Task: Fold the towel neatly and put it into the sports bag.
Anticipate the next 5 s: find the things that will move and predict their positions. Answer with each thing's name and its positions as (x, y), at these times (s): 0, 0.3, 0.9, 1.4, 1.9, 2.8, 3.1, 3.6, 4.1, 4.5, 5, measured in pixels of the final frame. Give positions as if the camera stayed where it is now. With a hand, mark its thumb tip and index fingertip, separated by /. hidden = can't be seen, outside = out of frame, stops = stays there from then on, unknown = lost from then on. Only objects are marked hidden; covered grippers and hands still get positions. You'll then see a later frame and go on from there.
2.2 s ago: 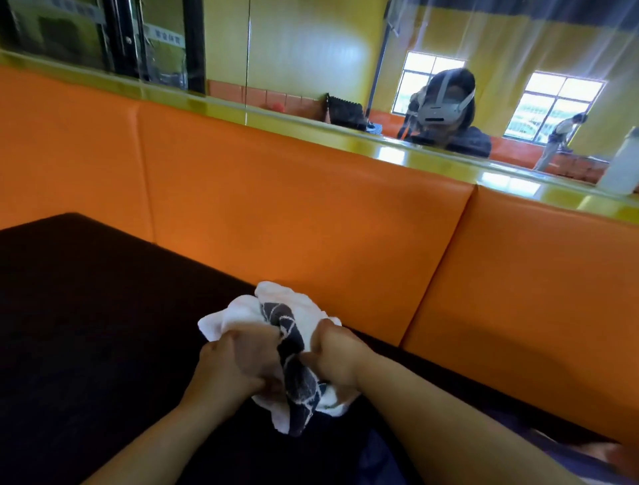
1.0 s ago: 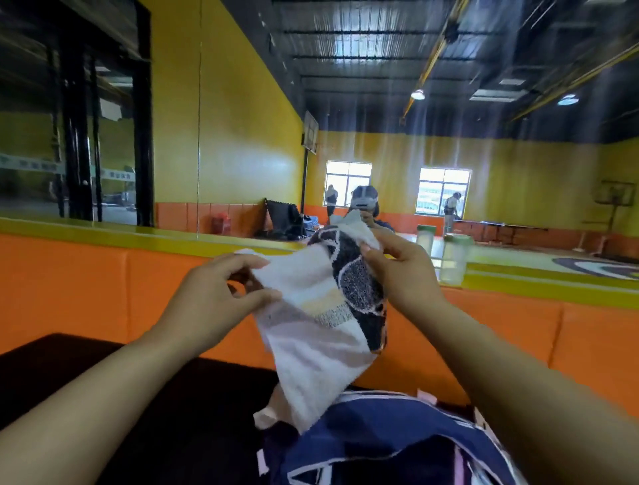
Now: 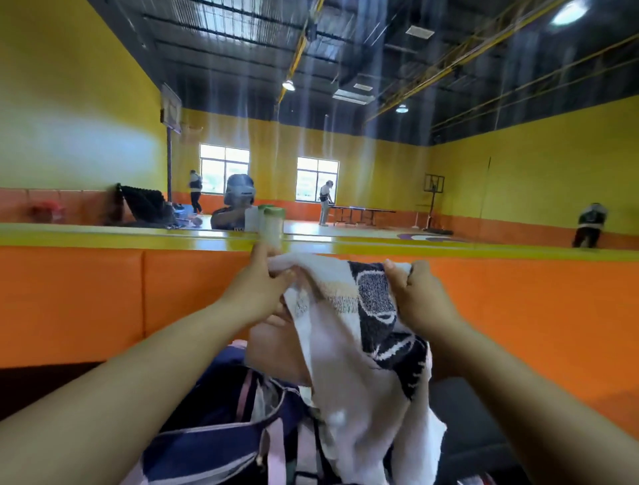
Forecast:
white towel with black patterned stripe: (354, 360) (364, 373) (299, 396) (278, 448) (275, 453) (307, 344) (309, 335) (312, 342) (334, 351) (397, 365) (428, 367)
left hand: (297, 268)/(283, 255) (313, 316)/(315, 282) (220, 315)/(221, 307) (229, 380)/(215, 354) (215, 396)/(208, 368) (198, 246)/(196, 232) (194, 215)/(187, 204) (211, 231)/(209, 215) (234, 229)/(232, 232) (291, 225)/(297, 230) (353, 260)/(355, 264)
right hand: (386, 258)/(401, 275) (385, 284)/(403, 306) (336, 326)/(358, 345) (326, 448)/(347, 437) (336, 427)/(354, 434) (412, 244)/(406, 229) (421, 228)/(417, 209) (429, 254)/(428, 238) (459, 261)/(463, 260) (561, 272)/(587, 275) (528, 293)/(545, 297)

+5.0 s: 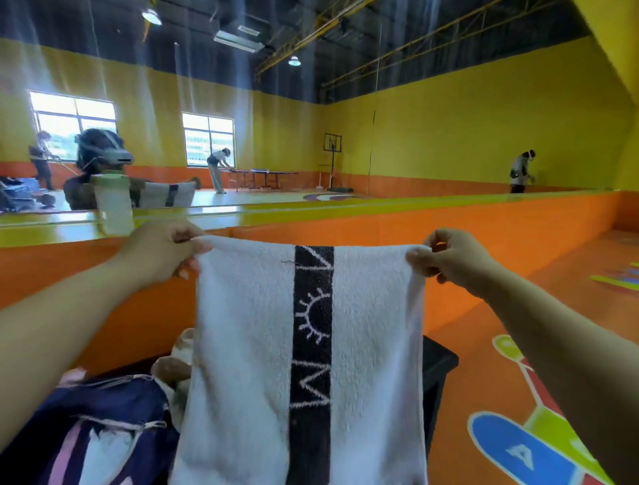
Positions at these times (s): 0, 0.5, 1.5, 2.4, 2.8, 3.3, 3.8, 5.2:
white towel with black patterned stripe: (310, 360) (339, 278) (328, 326) (328, 330) (331, 333) (335, 340) (344, 326) (346, 346)
left hand: (208, 240)/(210, 246) (263, 291)/(270, 288) (274, 313)/(270, 312) (295, 351)/(301, 342) (314, 370)/(321, 358) (317, 391)/(324, 371) (324, 395)/(332, 362) (317, 356)/(336, 343)
right hand: (407, 254)/(423, 255) (414, 288)/(421, 289) (384, 320)/(387, 324) (350, 360)/(348, 356) (363, 364)/(348, 351) (358, 405)/(343, 386) (377, 352)/(365, 354) (377, 369)/(362, 350)

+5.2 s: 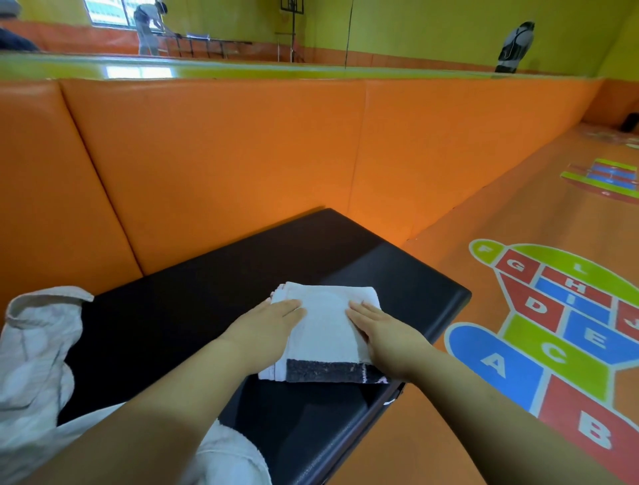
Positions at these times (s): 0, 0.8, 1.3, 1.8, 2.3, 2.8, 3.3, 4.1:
white towel with black patterned stripe: (326, 332) (355, 440) stops
plain white towel: (210, 455) (210, 455) (178, 470) outside (247, 456) (232, 375) (184, 273) (205, 377)
left hand: (274, 320)/(304, 294) (155, 473)/(171, 431) outside outside outside unknown
right hand: (368, 333)/(345, 302) (290, 441)/(283, 412) outside/(125, 450) outside outside unknown

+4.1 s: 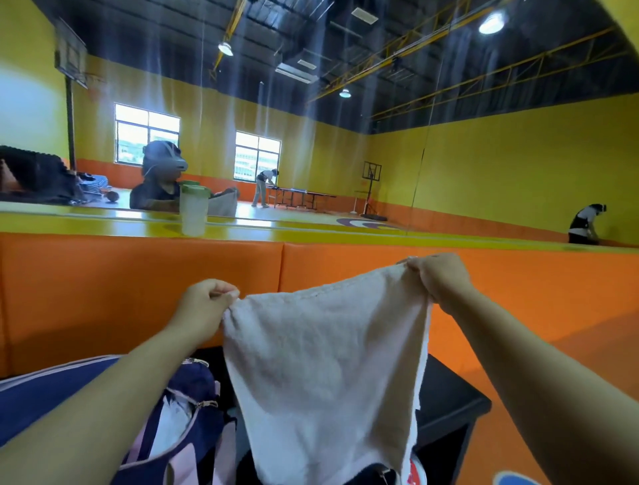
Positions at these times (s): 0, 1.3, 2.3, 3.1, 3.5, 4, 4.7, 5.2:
plain white towel: (327, 370) (334, 373) (304, 324) (314, 389) (299, 375) (292, 377) (293, 375) (300, 366)
left hand: (234, 293)/(238, 295) (236, 259)/(241, 256) (242, 244)/(228, 240) (229, 423)/(234, 414) (231, 357)/(229, 356) (236, 351)/(232, 349) (263, 413)/(264, 385) (272, 377)/(272, 367)
right hand: (405, 261)/(411, 276) (442, 273)/(450, 274) (399, 250)/(396, 255) (398, 388)/(398, 395) (372, 337)/(374, 337) (350, 347)/(351, 352) (336, 402)/(335, 384) (298, 404)/(296, 378)

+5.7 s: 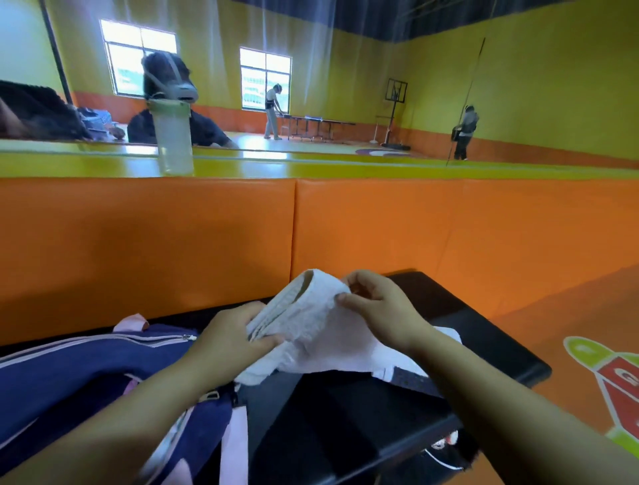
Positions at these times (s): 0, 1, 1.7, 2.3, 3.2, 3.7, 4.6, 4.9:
white towel with black patterned stripe: (419, 365) (419, 365) (419, 365) (419, 365) (419, 365) (419, 365) (422, 344) (414, 321)
plain white towel: (315, 328) (285, 323) (316, 425) (325, 424) (312, 404) (313, 406) (329, 389) (329, 389)
left hand: (287, 335)/(279, 326) (267, 209)/(267, 197) outside/(313, 484) (309, 460)/(297, 432) (288, 405)/(283, 365) (294, 403)/(295, 376) (305, 397)/(306, 383) (300, 413)/(303, 397)
right hand: (337, 295)/(339, 297) (362, 224)/(373, 225) (390, 477)/(390, 473) (374, 390)/(374, 388) (351, 402)/(346, 382) (348, 396)/(336, 381) (418, 361)/(420, 349) (424, 324)/(426, 311)

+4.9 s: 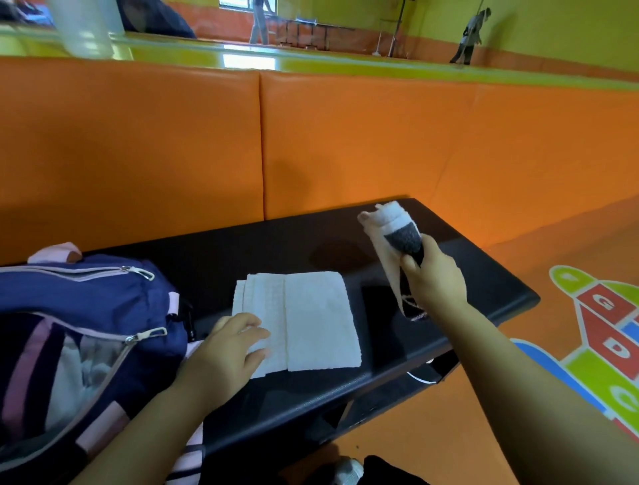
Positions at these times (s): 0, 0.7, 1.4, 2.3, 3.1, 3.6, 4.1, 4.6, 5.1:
white towel with black patterned stripe: (397, 250) (296, 306) (284, 325) (282, 316) (284, 295) (274, 320) (271, 334) (261, 371) (262, 378)
plain white towel: (298, 322) (298, 322) (298, 322) (286, 362) (283, 337) (278, 363) (267, 383) (256, 420) (260, 424)
left hand: (264, 348)/(268, 331) (256, 356)/(255, 312) (258, 417)/(257, 346) (269, 355)/(278, 315) (264, 303)/(277, 294) (251, 381)/(279, 314) (240, 381)/(272, 326) (234, 427)/(260, 361) (236, 434)/(258, 358)
right hand: (409, 253)/(413, 240) (302, 326)/(287, 310) (319, 414)/(295, 334) (308, 353)/(306, 340) (283, 340)/(287, 316) (283, 379)/(290, 338) (284, 397)/(294, 339) (277, 438)/(283, 348) (275, 448)/(277, 346)

